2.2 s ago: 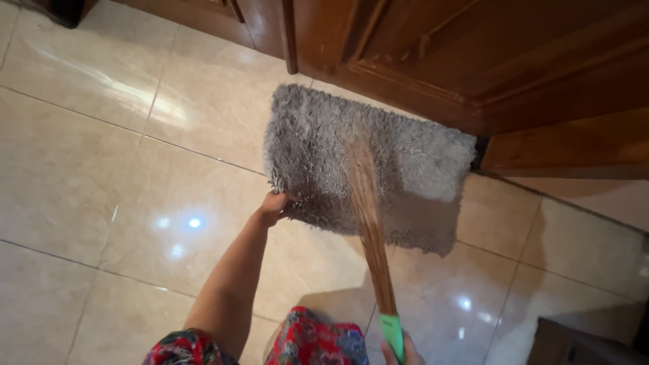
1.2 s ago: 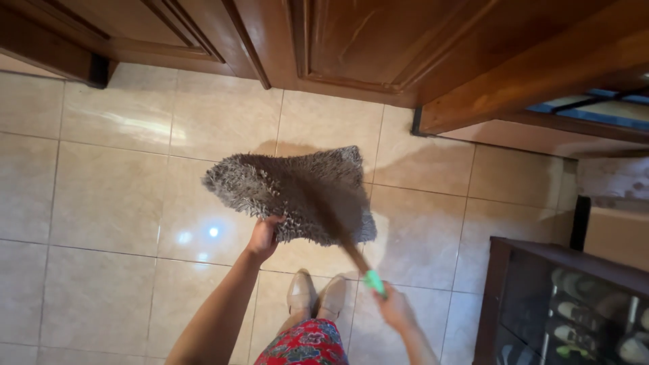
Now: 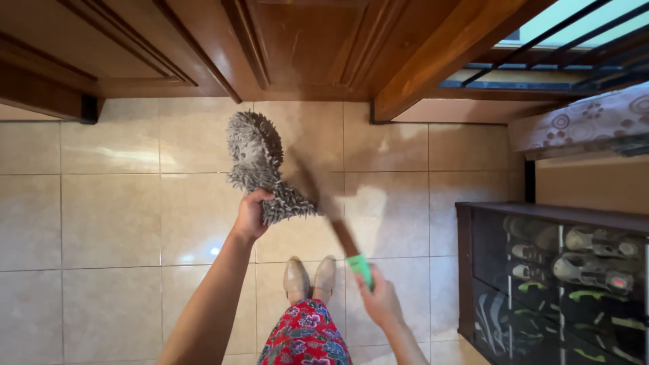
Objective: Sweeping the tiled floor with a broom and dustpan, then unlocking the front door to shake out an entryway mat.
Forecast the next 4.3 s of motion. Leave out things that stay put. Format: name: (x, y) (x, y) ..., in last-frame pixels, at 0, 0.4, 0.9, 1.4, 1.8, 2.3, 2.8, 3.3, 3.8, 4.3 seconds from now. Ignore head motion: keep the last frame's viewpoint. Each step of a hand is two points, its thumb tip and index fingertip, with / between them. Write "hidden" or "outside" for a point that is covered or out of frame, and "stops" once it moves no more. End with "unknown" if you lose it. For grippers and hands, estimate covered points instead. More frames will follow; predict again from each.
gray shaggy mat: (264, 170) (277, 170) (272, 175) (258, 178) (251, 180) (252, 187) (261, 249) (291, 306) (302, 311) (306, 291)
stick broom with green handle: (333, 218) (349, 210) (361, 208) (345, 218) (351, 250) (342, 256) (380, 295) (412, 318) (402, 312) (322, 360)
left hand: (270, 196)/(279, 190) (275, 201)/(283, 177) (270, 208)/(276, 182) (247, 203)/(264, 190) (230, 208)/(252, 193) (239, 216)/(251, 188) (273, 275)/(274, 269) (315, 310)/(314, 306) (298, 352)/(294, 338) (288, 344)/(289, 341)
right hand: (359, 276)/(363, 271) (370, 277)/(375, 274) (372, 286)/(373, 292) (363, 292)/(366, 291) (369, 314)/(375, 315) (364, 317)/(370, 316) (397, 342)/(400, 346) outside outside outside

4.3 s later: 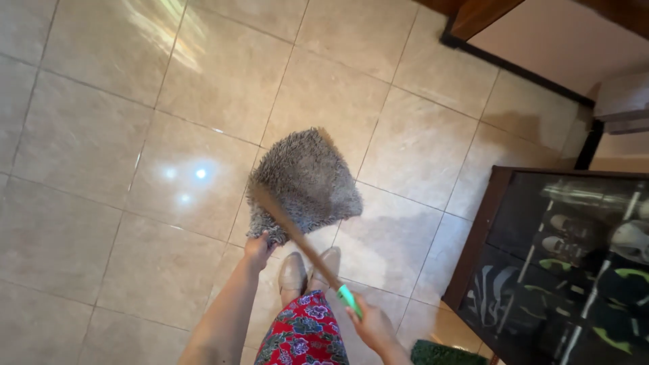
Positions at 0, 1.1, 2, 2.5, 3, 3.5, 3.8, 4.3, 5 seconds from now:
gray shaggy mat: (304, 186) (261, 215) (246, 162) (282, 204) (337, 282) (359, 250) (311, 200) (318, 213) (277, 216)
stick broom with green handle: (304, 246) (314, 235) (393, 253) (418, 243) (348, 173) (509, 227) (421, 215) (276, 186) (293, 238)
left hand: (266, 230)/(267, 231) (220, 259)/(223, 258) (233, 227)/(234, 218) (290, 253)/(295, 242) (320, 282)/(321, 280) (335, 198)/(332, 199) (270, 210)/(249, 199) (286, 258)/(291, 260) (249, 252)/(250, 239)
right hand: (349, 304)/(355, 289) (342, 285)/(349, 279) (392, 300)/(391, 298) (376, 305)/(394, 299) (344, 298)/(355, 269) (392, 298)/(427, 290) (346, 292)/(368, 278) (289, 279)/(303, 263) (340, 301)/(346, 298)

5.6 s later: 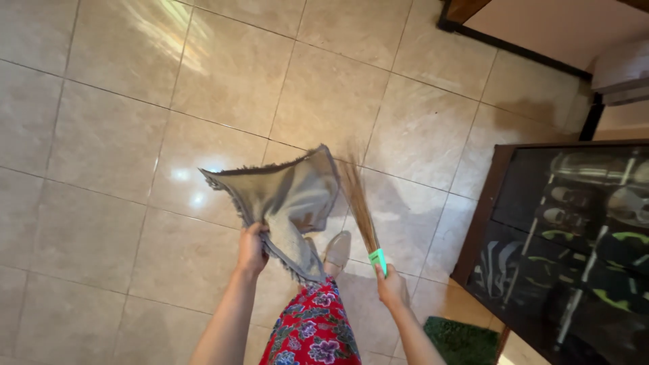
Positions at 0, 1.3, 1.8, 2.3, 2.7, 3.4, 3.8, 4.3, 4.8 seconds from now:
gray shaggy mat: (287, 205) (273, 193) (277, 180) (288, 192) (275, 183) (263, 183) (323, 177) (352, 208) (357, 181)
stick broom with green handle: (364, 221) (332, 207) (326, 228) (281, 171) (361, 180) (315, 198) (414, 157) (433, 163) (479, 156)
left hand: (266, 225)/(268, 223) (237, 183)/(256, 167) (238, 184)/(258, 162) (257, 161)/(275, 168) (237, 160)/(261, 164) (232, 154)/(259, 159) (307, 217)/(316, 212) (315, 224)/(325, 220) (314, 195)/(319, 194)
right hand: (378, 265)/(384, 274) (354, 289)/(353, 289) (344, 293)/(345, 294) (362, 281)/(364, 271) (376, 272)/(371, 278) (336, 261)/(339, 268) (394, 220)/(375, 221) (387, 227)/(388, 226) (371, 230)/(387, 216)

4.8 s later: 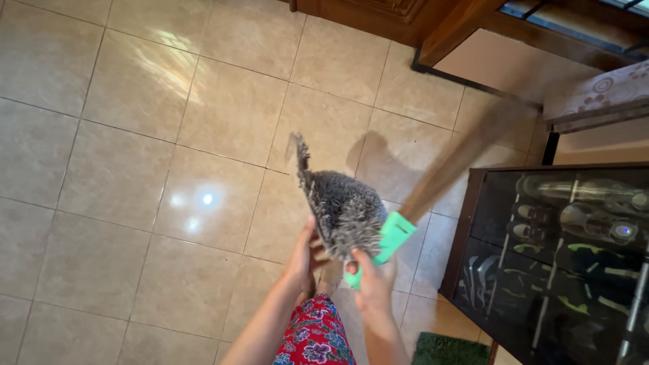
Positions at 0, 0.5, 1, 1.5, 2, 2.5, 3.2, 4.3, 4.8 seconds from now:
gray shaggy mat: (343, 208) (308, 221) (273, 199) (267, 202) (256, 203) (251, 202) (251, 198) (239, 181) (244, 187)
stick broom with green handle: (436, 185) (355, 207) (362, 236) (350, 231) (331, 214) (377, 190) (345, 242) (287, 194) (339, 222)
left hand: (308, 221)/(312, 220) (305, 224)/(316, 222) (264, 221)/(264, 195) (245, 223)/(253, 197) (237, 195)/(243, 194) (223, 197)/(246, 191) (225, 197)/(251, 193) (208, 188)/(239, 169) (204, 197)/(231, 174)
right hand: (356, 248)/(369, 236) (343, 279)/(352, 278) (380, 302)/(385, 310) (365, 293)/(367, 302) (368, 295)/(375, 295) (377, 274)/(375, 282) (357, 288)/(361, 302) (318, 291)/(317, 290) (346, 289)/(343, 301)

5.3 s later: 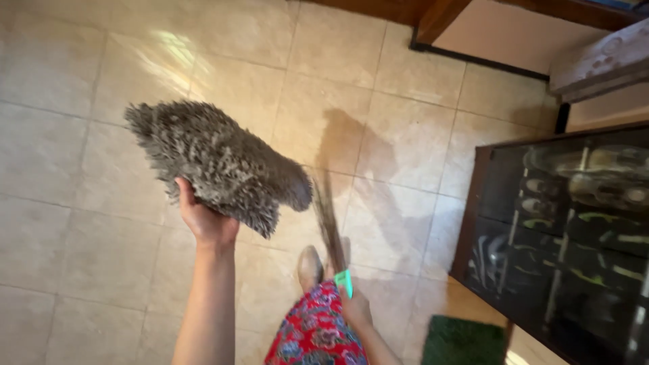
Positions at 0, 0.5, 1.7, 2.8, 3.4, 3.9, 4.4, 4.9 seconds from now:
gray shaggy mat: (218, 164) (223, 177) (226, 182) (224, 180) (215, 182) (216, 181) (225, 187) (293, 194)
stick broom with green handle: (332, 235) (286, 207) (314, 209) (304, 223) (292, 218) (278, 205) (348, 229) (387, 226)
left hand: (178, 177)/(201, 152) (179, 180)/(199, 154) (180, 191)/(193, 169) (180, 193)/(190, 172) (170, 193)/(183, 171) (169, 189)/(188, 167) (190, 185)/(219, 167) (288, 191)/(301, 192)
right hand: (340, 285)/(344, 297) (310, 292)/(313, 289) (326, 279)/(325, 289) (323, 282)/(328, 290) (319, 281)/(325, 281) (307, 275)/(311, 283) (351, 280)/(352, 295) (365, 286)/(368, 297)

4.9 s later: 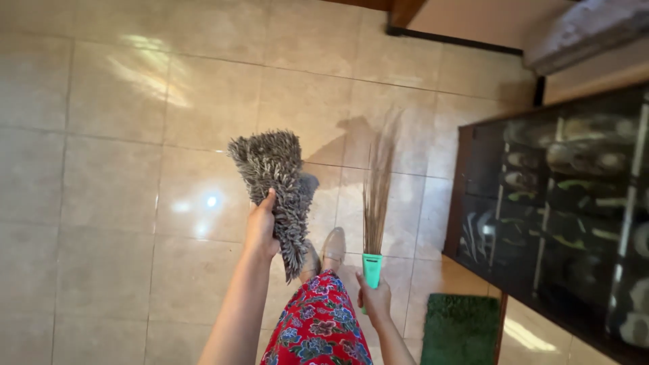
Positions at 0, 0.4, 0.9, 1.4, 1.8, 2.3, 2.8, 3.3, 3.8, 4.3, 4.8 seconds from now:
gray shaggy mat: (278, 191) (336, 206) (371, 225) (391, 259) (418, 298) (436, 324) (427, 350) (437, 352) (433, 347) stops
stick broom with green handle: (375, 213) (418, 217) (461, 210) (520, 269) (518, 279) (526, 311) (470, 334) (460, 363) (451, 359) (439, 336) (403, 346)
left hand: (272, 188)/(286, 188) (340, 208)/(346, 209) (392, 248)/(391, 239) (402, 281)/(401, 277) (426, 308)/(422, 302) (435, 346)/(434, 335) outside outside outside outside (316, 356)/(331, 340)
right hand: (359, 273)/(363, 284) (373, 286)/(376, 289) (399, 300)/(417, 289) (470, 352)/(490, 346) outside outside outside outside outside outside (389, 342)/(380, 333)

